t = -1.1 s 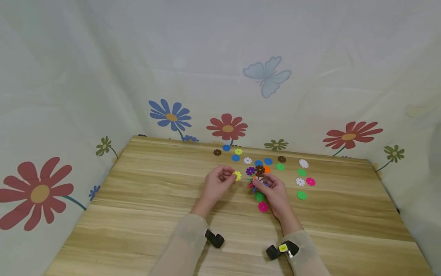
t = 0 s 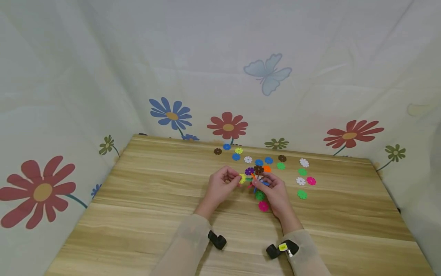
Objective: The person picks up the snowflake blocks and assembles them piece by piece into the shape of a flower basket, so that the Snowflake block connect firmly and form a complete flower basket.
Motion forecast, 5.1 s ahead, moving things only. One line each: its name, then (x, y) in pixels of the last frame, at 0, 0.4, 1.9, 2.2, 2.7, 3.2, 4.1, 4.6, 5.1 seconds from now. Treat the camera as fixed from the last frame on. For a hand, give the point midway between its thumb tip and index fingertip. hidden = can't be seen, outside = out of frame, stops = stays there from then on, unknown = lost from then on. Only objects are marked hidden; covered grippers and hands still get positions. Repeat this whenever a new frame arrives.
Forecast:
multicolored snowflake block assembly: (256, 177) (257, 178) (273, 173) (271, 173) (266, 174) (261, 176) stops
brown snowflake block: (258, 170) (258, 170) (283, 168) (280, 170) (275, 175) (270, 174) (268, 177) (269, 175) (270, 173)
purple snowflake block: (249, 171) (249, 171) (275, 163) (272, 164) (269, 167) (263, 168) (261, 170) (261, 169) (263, 167)
yellow snowflake block: (242, 179) (244, 179) (266, 166) (263, 166) (259, 166) (253, 169) (251, 171) (252, 171) (253, 168)
light green snowflake block: (260, 195) (260, 195) (260, 197) (251, 196) (242, 176) (245, 176) (248, 179) (248, 178) (248, 175)
left hand: (235, 176) (237, 177) (255, 195) (248, 195) (237, 174) (238, 174) (241, 179) (243, 180) (236, 170)
right hand: (251, 177) (251, 177) (268, 169) (266, 170) (259, 173) (255, 175) stops

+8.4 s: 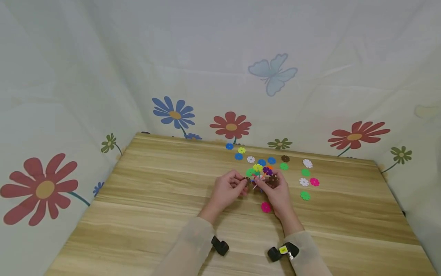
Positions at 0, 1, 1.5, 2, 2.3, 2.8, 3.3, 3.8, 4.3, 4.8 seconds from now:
multicolored snowflake block assembly: (261, 176) (262, 175) (276, 174) (281, 175) (277, 175) (274, 174) (265, 175) (263, 177) stops
purple snowflake block: (267, 171) (271, 175) (287, 174) (293, 175) (289, 177) (284, 180) (277, 182) stops
yellow snowflake block: (258, 167) (263, 168) (280, 167) (285, 167) (283, 168) (282, 170) (273, 172) (270, 173) stops
light green snowflake block: (251, 172) (254, 170) (271, 167) (277, 167) (274, 166) (273, 165) (265, 167) (262, 169) stops
brown snowflake block: (248, 181) (249, 177) (264, 173) (270, 173) (266, 171) (263, 168) (255, 169) (252, 171) stops
pink snowflake block: (267, 207) (267, 207) (267, 207) (267, 207) (265, 208) (259, 198) (245, 177) (247, 179) (248, 181) (250, 181)
left hand: (241, 181) (243, 175) (251, 187) (263, 206) (260, 207) (251, 194) (240, 175) (242, 178) (243, 179) (246, 180)
right hand: (255, 175) (255, 175) (267, 174) (275, 173) (272, 173) (269, 170) (259, 173) (257, 174) stops

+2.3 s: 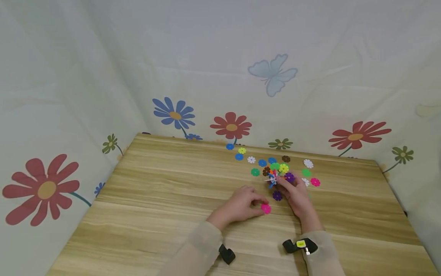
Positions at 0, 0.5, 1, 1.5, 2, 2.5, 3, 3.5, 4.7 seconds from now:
multicolored snowflake block assembly: (277, 175) (274, 175) (265, 175) (264, 177) (262, 179) (264, 179) (289, 173) (296, 171) (265, 176)
purple snowflake block: (289, 177) (285, 180) (277, 182) (275, 182) (273, 184) (275, 185) (301, 180) hidden hidden
yellow snowflake block: (284, 169) (282, 170) (274, 172) (271, 173) (270, 174) (272, 175) (300, 171) (307, 175) (276, 182)
light green snowflake block: (275, 166) (273, 166) (265, 167) (262, 169) (262, 170) (263, 172) (293, 164) (303, 167) (273, 174)
brown snowflake block: (267, 171) (263, 169) (256, 170) (253, 171) (252, 173) (254, 174) (283, 164) (294, 164) (265, 168)
pink snowflake block: (266, 209) (259, 198) (245, 177) (247, 179) (249, 181) (251, 182) (277, 171) (286, 167) (255, 170)
purple snowflake block: (278, 195) (278, 195) (278, 195) (278, 195) (278, 195) (278, 195) (278, 195) (277, 196) (243, 179)
left hand: (261, 207) (252, 194) (241, 175) (242, 178) (243, 180) (246, 180) (255, 185) (272, 192) (237, 177)
right hand: (272, 173) (269, 170) (260, 173) (258, 175) (257, 176) (257, 176) (280, 170) (288, 168) (259, 174)

